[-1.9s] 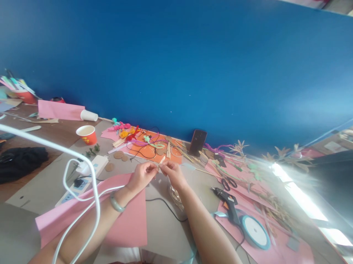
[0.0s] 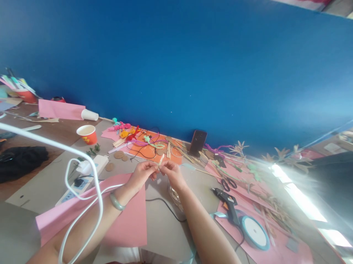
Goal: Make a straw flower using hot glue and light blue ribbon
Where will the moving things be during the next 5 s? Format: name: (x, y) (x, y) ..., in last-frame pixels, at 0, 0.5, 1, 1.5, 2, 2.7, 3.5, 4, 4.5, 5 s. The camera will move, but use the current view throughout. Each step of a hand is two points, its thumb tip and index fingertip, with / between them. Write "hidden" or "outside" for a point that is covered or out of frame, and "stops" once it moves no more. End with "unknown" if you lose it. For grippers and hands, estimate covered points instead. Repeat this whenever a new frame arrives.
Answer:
right hand: (160, 167)/(161, 168) (160, 167)/(160, 167) (160, 165)/(163, 168) (160, 165)/(163, 168) (160, 164)/(161, 168) (160, 166)/(160, 166) (172, 159)/(176, 170) (166, 158)/(168, 165) (163, 162)/(166, 167) (197, 178)/(205, 177)

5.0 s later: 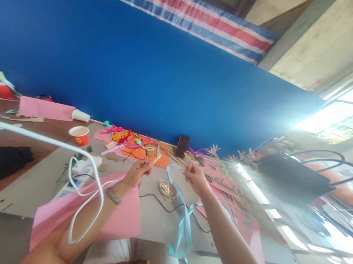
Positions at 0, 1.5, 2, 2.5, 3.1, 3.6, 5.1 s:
small straw flower piece: (156, 161) (158, 163) (160, 166) (158, 168) (160, 167) (161, 167) (158, 169)
black hot glue gun: hidden (207, 184) (180, 178) (177, 175) stops
left hand: (153, 165)/(151, 167) (154, 168)/(151, 173) (155, 171)/(153, 174) stops
right hand: (183, 172)/(189, 171) (198, 191)/(194, 189) (176, 184)/(182, 196) (173, 181)/(179, 192) stops

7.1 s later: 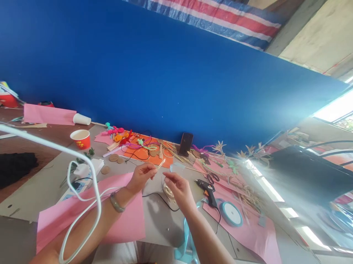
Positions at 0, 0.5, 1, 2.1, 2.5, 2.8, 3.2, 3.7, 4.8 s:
small straw flower piece: (161, 164) (162, 166) (161, 165) (160, 164) (152, 157) (153, 158) (154, 159) (155, 160) (157, 162)
black hot glue gun: (207, 189) (207, 189) (207, 189) (207, 189) (207, 189) (207, 189) (206, 188) (212, 184) (165, 174)
left hand: (156, 170)/(155, 173) (157, 171)/(154, 174) (156, 170)/(155, 173) (156, 169)/(155, 171) (150, 162)/(149, 164) (151, 163)/(150, 167) (152, 164)/(150, 168) (153, 165)/(152, 167) (155, 167)/(155, 169)
right hand: (166, 179)/(162, 174) (162, 175)/(160, 172) (162, 176)/(160, 172) (170, 162)/(172, 154) (188, 176)/(187, 173) (209, 193)/(209, 190) (206, 195)/(213, 200) (214, 192)/(217, 195) (170, 182)/(175, 191)

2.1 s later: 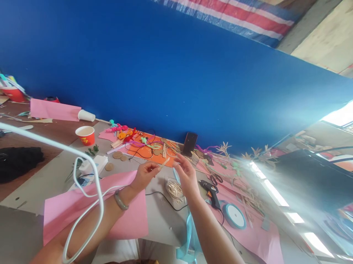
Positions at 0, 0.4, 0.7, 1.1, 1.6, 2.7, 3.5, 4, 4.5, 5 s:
small straw flower piece: (164, 163) (156, 156) (158, 157) (158, 158) (159, 159) (161, 161) stops
black hot glue gun: (211, 191) (211, 191) (211, 191) (211, 190) (218, 186) (173, 175) (166, 171) stops
left hand: (160, 168)/(159, 170) (155, 161)/(153, 163) (156, 162)/(154, 166) (157, 163)/(155, 167) (157, 164)/(156, 166) (159, 166)/(159, 168) stops
right hand: (175, 162)/(177, 154) (193, 177)/(191, 173) (213, 194)/(213, 191) (209, 197)/(216, 202) (218, 193)/(221, 197) (175, 182)/(179, 191) (171, 179)/(177, 188) stops

